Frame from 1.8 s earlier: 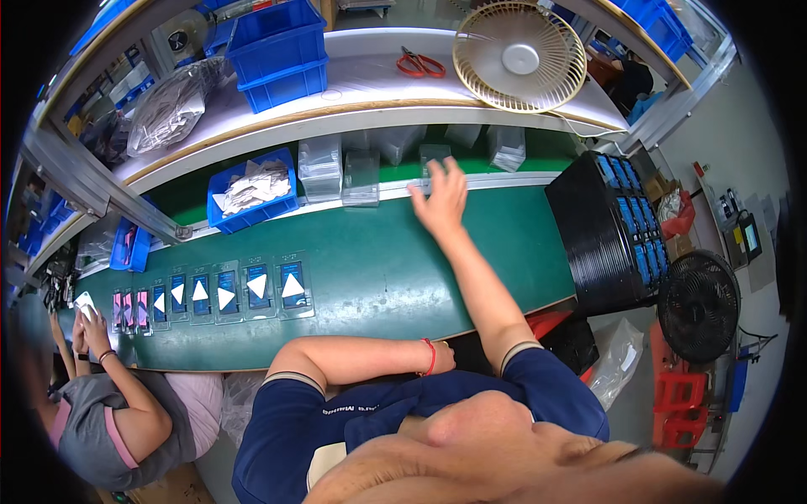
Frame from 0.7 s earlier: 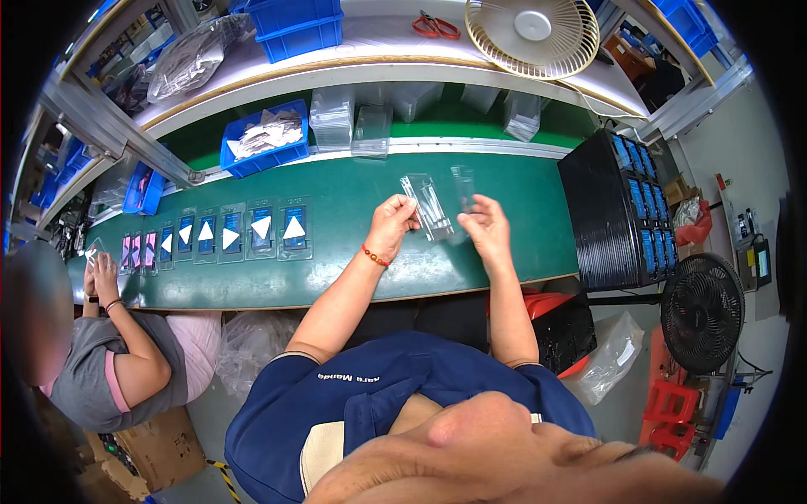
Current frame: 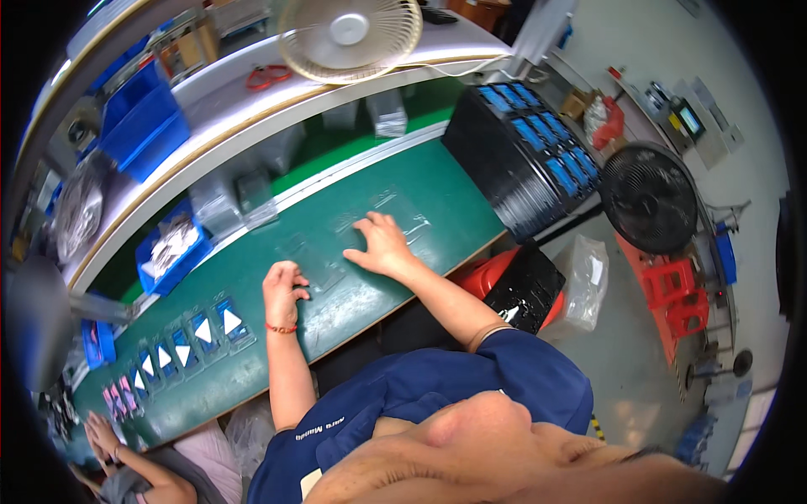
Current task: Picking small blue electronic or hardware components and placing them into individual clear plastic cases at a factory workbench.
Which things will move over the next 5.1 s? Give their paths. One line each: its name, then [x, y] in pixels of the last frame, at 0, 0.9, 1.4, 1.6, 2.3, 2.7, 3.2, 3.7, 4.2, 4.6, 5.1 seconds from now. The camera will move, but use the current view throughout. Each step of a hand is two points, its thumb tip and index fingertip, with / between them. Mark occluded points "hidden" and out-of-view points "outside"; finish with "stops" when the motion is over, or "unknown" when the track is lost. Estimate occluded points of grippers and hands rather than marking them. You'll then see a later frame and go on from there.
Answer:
clear plastic case: [310, 263] [335, 262] stops
clear plastic case: [257, 199] [280, 182] [295, 177] [299, 171] [310, 237] [414, 177] [425, 210] stops
left hand: [291, 262]/[296, 265] [311, 255]/[311, 254] [303, 252]/[305, 254] [302, 249]/[304, 252] [294, 251]/[300, 250] [268, 281]/[275, 285] [270, 288]/[264, 283] [275, 287]/[268, 282] [276, 286]/[275, 285] stops
right hand: [348, 253]/[358, 225] [282, 192]/[291, 177] [297, 189]/[313, 172] [303, 186]/[318, 167] [305, 261]/[308, 222] [405, 188]/[421, 168] [429, 197]/[444, 180] [581, 146]/[592, 153] [558, 148]/[584, 154] [548, 160]/[577, 167] [552, 130]/[582, 139]

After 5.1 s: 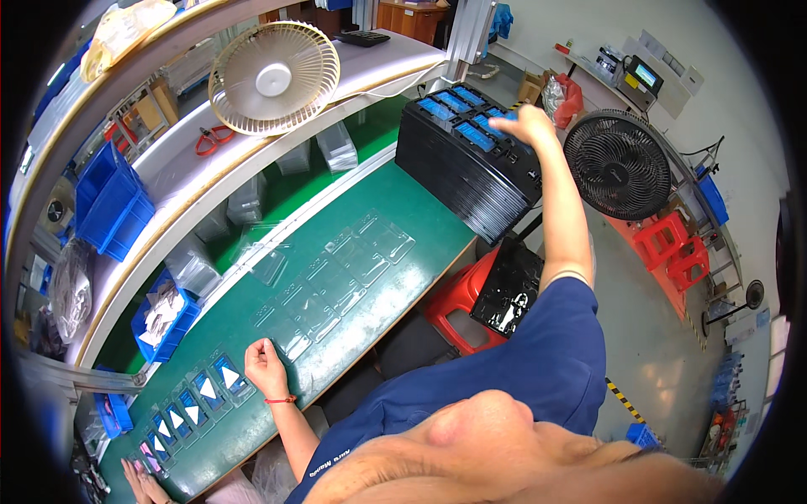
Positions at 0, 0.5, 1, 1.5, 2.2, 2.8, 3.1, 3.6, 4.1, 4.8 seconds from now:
blue rectangular component: hidden hidden hidden hidden [284, 334] [264, 342] [261, 341] stops
blue rectangular component: hidden hidden hidden hidden hidden hidden hidden [269, 357] [287, 315] [273, 318]
blue rectangular component: [507, 120] [476, 114] [461, 121] [412, 183] [280, 370] [277, 372] [276, 372] [281, 360] [298, 344] [310, 333]
left hand: [265, 341]/[266, 343] [265, 342]/[266, 344] [266, 339]/[267, 343] [327, 332]/[312, 314] [290, 373]/[284, 357] [286, 376]/[277, 357] [285, 377]/[276, 358] [302, 359]/[287, 347] [309, 346]/[297, 328] [327, 336]/[314, 323]
right hand: [489, 124]/[523, 124] [462, 127]/[488, 117] [450, 134]/[478, 120] [388, 188]/[394, 177] [293, 320]/[280, 300] [282, 331]/[273, 315] [278, 327]/[262, 316] [298, 340]/[279, 318] [315, 301]/[300, 284] [335, 274]/[327, 254]

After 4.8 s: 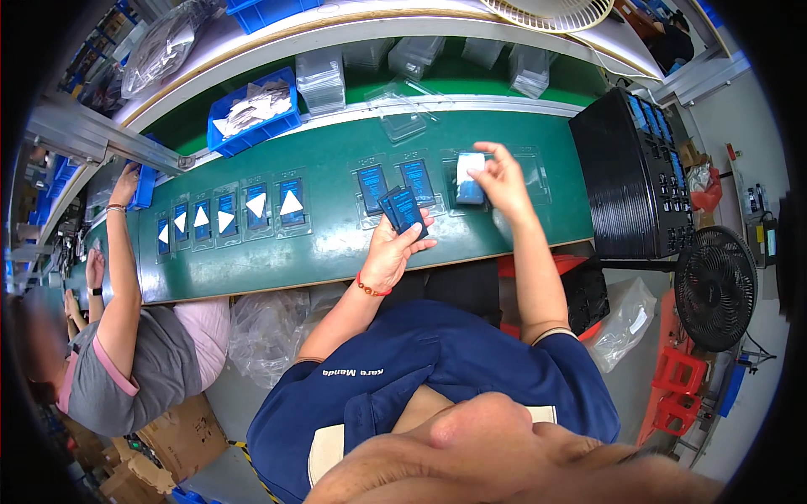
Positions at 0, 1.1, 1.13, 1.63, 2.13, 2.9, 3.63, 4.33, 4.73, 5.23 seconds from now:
clear plastic case: [497, 175] [497, 175] [497, 175] [497, 175] [497, 175] [484, 198] [460, 190] stops
clear plastic case: [463, 180] [450, 206] [451, 205] [440, 189] [422, 188] stops
clear plastic case: [535, 176] [535, 176] [535, 176] [535, 176] [535, 176] [535, 176] [535, 176] [521, 190] [501, 180] [475, 173]
blue rectangular component: [470, 178] [451, 206] [451, 204] [439, 187] [421, 186] stops
blue rectangular component: hidden hidden hidden hidden [502, 171] [479, 197] [459, 188] stops
blue rectangular component: [403, 212] [404, 209] [405, 209] [381, 199] [427, 203] [419, 200] [468, 202] [519, 186] [497, 176] [474, 172]
left hand: [419, 225]/[413, 205] [416, 224]/[411, 199] [415, 224]/[411, 199] [399, 214]/[391, 188] [439, 216]/[435, 194] [433, 213]/[428, 194] [474, 218]/[457, 167] [491, 229]/[491, 192] [480, 226]/[473, 191] [261, 119]/[264, 100]
right hand: [463, 175]/[467, 153] [457, 208]/[451, 185] [455, 206]/[450, 184] [443, 188]/[447, 166] [500, 164]/[503, 164] [498, 196]/[491, 179] [471, 203]/[473, 195] [520, 190]/[517, 175] [478, 203]/[496, 164] unknown

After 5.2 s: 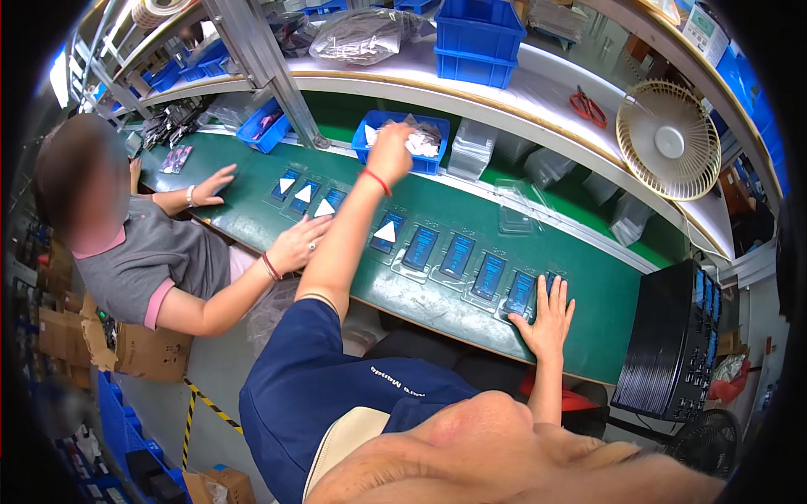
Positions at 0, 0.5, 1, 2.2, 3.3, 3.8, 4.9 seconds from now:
clear plastic case: [518, 295] [518, 295] [518, 295] [518, 295] [518, 295] [518, 295] [390, 228]
clear plastic case: [488, 277] [488, 277] [488, 277] [488, 277] [488, 277] [488, 277] [364, 216]
clear plastic case: [456, 257] [456, 257] [456, 257] [456, 257] [456, 257] [456, 257] [343, 202]
clear plastic case: [554, 286] [554, 286] [554, 286] [554, 286] [554, 286] [554, 286] [431, 229]
blue rectangular component: [456, 256] [456, 256] [456, 256] [456, 256] [456, 256] [456, 256] [344, 202]
blue rectangular component: [488, 276] [488, 276] [488, 276] [488, 276] [488, 276] [488, 276] [365, 214]
blue rectangular component: [518, 294] [518, 294] [518, 294] [518, 294] [518, 294] [518, 294] [390, 227]
blue rectangular component: [552, 285] [552, 285] [552, 285] [552, 285] [552, 285] [552, 285] [432, 228]
clear case with blue component and white triangle: [386, 233] [386, 233] [386, 233] [386, 233] [386, 233] [386, 233] [293, 192]
white triangular piece: hidden hidden hidden [449, 254] [449, 256] [449, 256] [345, 206]
white triangular piece: hidden hidden hidden hidden hidden [480, 277] [362, 220]
white triangular piece: hidden hidden hidden hidden [511, 291] [512, 293] [390, 233]
bunch of white triangular pieces: hidden [404, 121] [418, 178] [415, 253] [471, 279] hidden hidden
left hand: [407, 149]/[417, 135] [395, 121]/[395, 116] [408, 177]/[412, 173] [419, 251]/[422, 246] [470, 283]/[480, 270] [438, 213]/[453, 192] [326, 205]/[314, 181]

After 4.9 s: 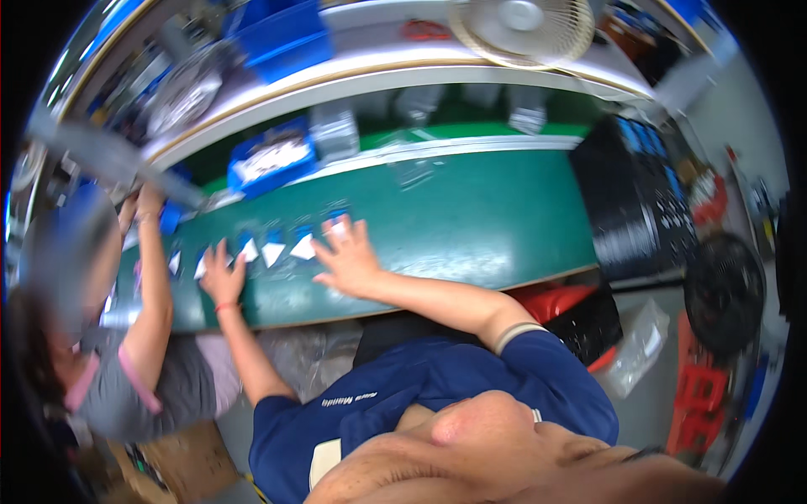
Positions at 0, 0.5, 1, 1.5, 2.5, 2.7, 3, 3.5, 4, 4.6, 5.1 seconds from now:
clear plastic case: [304, 243] [278, 252] stops
clear plastic case: [274, 248] [248, 257] stops
clear plastic case: [247, 248] [224, 260] stops
clear plastic case: [338, 223] [311, 235] stops
blue rectangular component: [247, 248] [224, 260] stops
blue rectangular component: [274, 246] [248, 257] stops
blue rectangular component: [304, 242] [278, 252] stops
blue rectangular component: [338, 222] [311, 235] stops
clear case with blue component and white triangle: [204, 265] [184, 278] stops
white triangular piece: [250, 251] [224, 261] stops
white triangular piece: [272, 253] [247, 261] stops
white triangular piece: [304, 248] [291, 251] [277, 255] stops
white triangular piece: [338, 228] [310, 237] stops
clear plastic case: [415, 171] [415, 171] [415, 171] [406, 190] [494, 200] [494, 200] [494, 200] [494, 200] hidden hidden hidden
clear plastic case: hidden hidden hidden [379, 185] [409, 198] [409, 212] [398, 214] stops
clear plastic case: hidden hidden hidden hidden [418, 202] [433, 188] [440, 207] stops
small stack of clear plastic cases: hidden hidden hidden hidden hidden hidden [520, 103] [511, 112] [517, 122] [503, 169] [487, 216]
left hand: [241, 257]/[220, 242] [276, 236]/[264, 224] [452, 255]/[452, 240] [412, 216]/[409, 192] [397, 206]/[401, 209] [387, 201]/[392, 207] [379, 209]/[375, 207] [389, 210]/[380, 200] [407, 199]/[397, 192] [451, 215]/[431, 190] [406, 213]/[395, 198]
right hand: [318, 280]/[313, 241] [561, 185]/[580, 162] [479, 170]/[490, 149] [420, 189]/[425, 170] [407, 222]/[421, 196] [415, 210]/[426, 195] [465, 136]/[492, 124] [505, 109]/[525, 108] [541, 161]/[555, 143] [505, 201]/[521, 185] [661, 188]/[679, 181]

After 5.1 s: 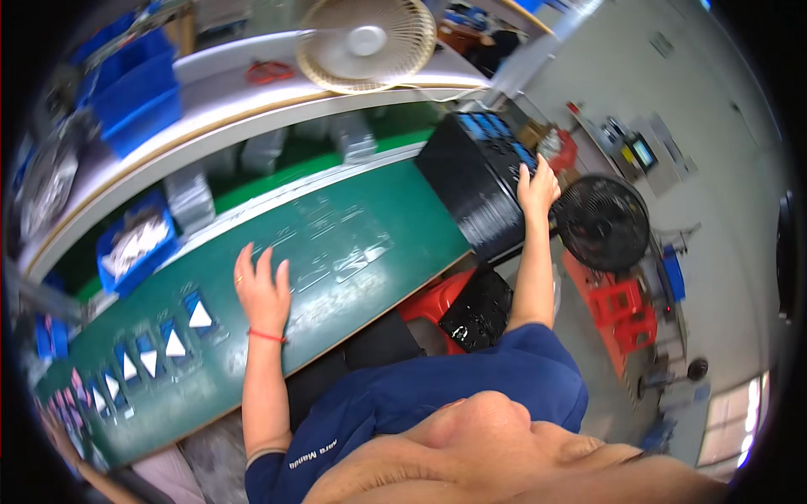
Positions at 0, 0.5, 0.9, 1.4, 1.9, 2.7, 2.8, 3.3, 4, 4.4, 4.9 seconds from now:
stack of blue rectangular components: hidden [516, 152] [522, 126] [494, 121] [486, 124] [473, 108] [473, 112] [288, 295] [252, 321] [254, 321] [291, 298]
blue rectangular component: hidden hidden hidden hidden hidden hidden hidden [304, 291] [265, 281] [262, 274] [262, 274]
blue rectangular component: hidden hidden hidden hidden hidden hidden hidden hidden hidden [268, 310] [304, 257]
left hand: [285, 264]/[270, 251] [268, 267]/[260, 259] [269, 264]/[264, 257] [260, 262]/[256, 258] [258, 260]/[254, 258] [260, 261]/[258, 258] [266, 262]/[264, 256] [308, 302]/[307, 279] [264, 330]/[250, 305] [277, 322]/[260, 306] [305, 305]/[297, 289]
right hand: [521, 168]/[537, 157] [516, 152]/[522, 151] [519, 124]/[525, 127] [491, 120]/[502, 122] [477, 128]/[494, 121] [463, 115]/[483, 116] [457, 109]/[468, 114] [301, 281]/[298, 282] [264, 278]/[259, 261] [276, 296]/[262, 270] [308, 260]/[298, 237]

